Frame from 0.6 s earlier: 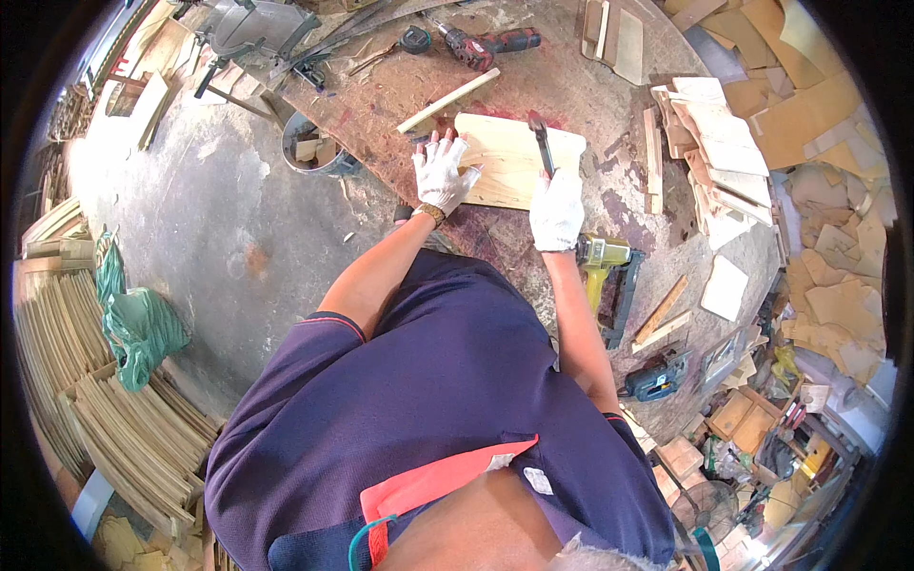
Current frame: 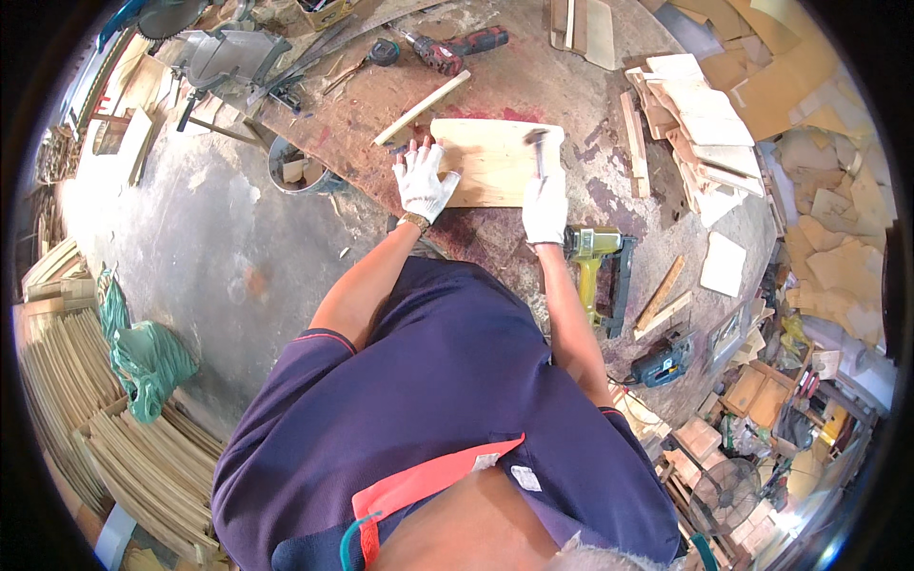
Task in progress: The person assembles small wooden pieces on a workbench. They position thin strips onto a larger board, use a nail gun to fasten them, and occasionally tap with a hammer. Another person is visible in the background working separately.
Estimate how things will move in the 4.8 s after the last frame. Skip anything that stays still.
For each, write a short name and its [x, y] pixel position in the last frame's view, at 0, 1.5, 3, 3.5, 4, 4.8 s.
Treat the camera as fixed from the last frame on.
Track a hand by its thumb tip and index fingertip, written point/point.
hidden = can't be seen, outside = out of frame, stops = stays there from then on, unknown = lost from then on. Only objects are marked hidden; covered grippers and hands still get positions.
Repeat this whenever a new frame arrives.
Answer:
claw hammer: [540, 157] [576, 122] [522, 114] [468, 137] [467, 147] [650, 279]
left hand: [456, 172]/[436, 147] [449, 168]/[439, 145] [448, 171]/[440, 144] [447, 173]/[438, 146] [446, 171]/[437, 147] [458, 150]/[462, 151]
right hand: [538, 174]/[544, 177] [564, 138]/[560, 147] [515, 136]/[514, 146] [472, 145]/[480, 156] [468, 165]/[476, 175] [631, 299]/[643, 295]

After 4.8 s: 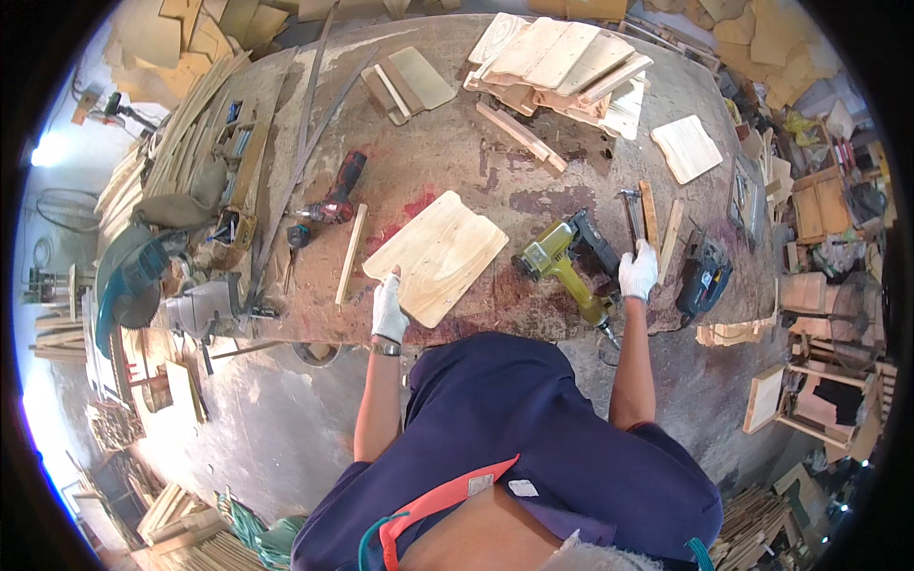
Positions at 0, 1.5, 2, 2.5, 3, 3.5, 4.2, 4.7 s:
claw hammer: [631, 224] [635, 229] [635, 229] [635, 229] [636, 214] [618, 192] [496, 236] [488, 233]
notched wooden board: [436, 257] [508, 53] stops
pale notched wooden board: [687, 148] [690, 155] [680, 154] [467, 238] [414, 284] [417, 277] [415, 266] [414, 269]
left hand: [395, 268]/[402, 264] [427, 292]/[431, 289] [441, 257]/[447, 256] [434, 238]/[437, 236] [410, 319]/[412, 297] [413, 303]/[403, 290] [414, 285]/[393, 263] [379, 326]/[345, 297]
right hand: [631, 254]/[638, 241] [676, 173]/[680, 192] [684, 187]/[677, 186] [517, 303]/[511, 299] [634, 233]/[644, 234] [616, 218]/[620, 218] [491, 238]/[496, 251] [489, 236]/[489, 256]

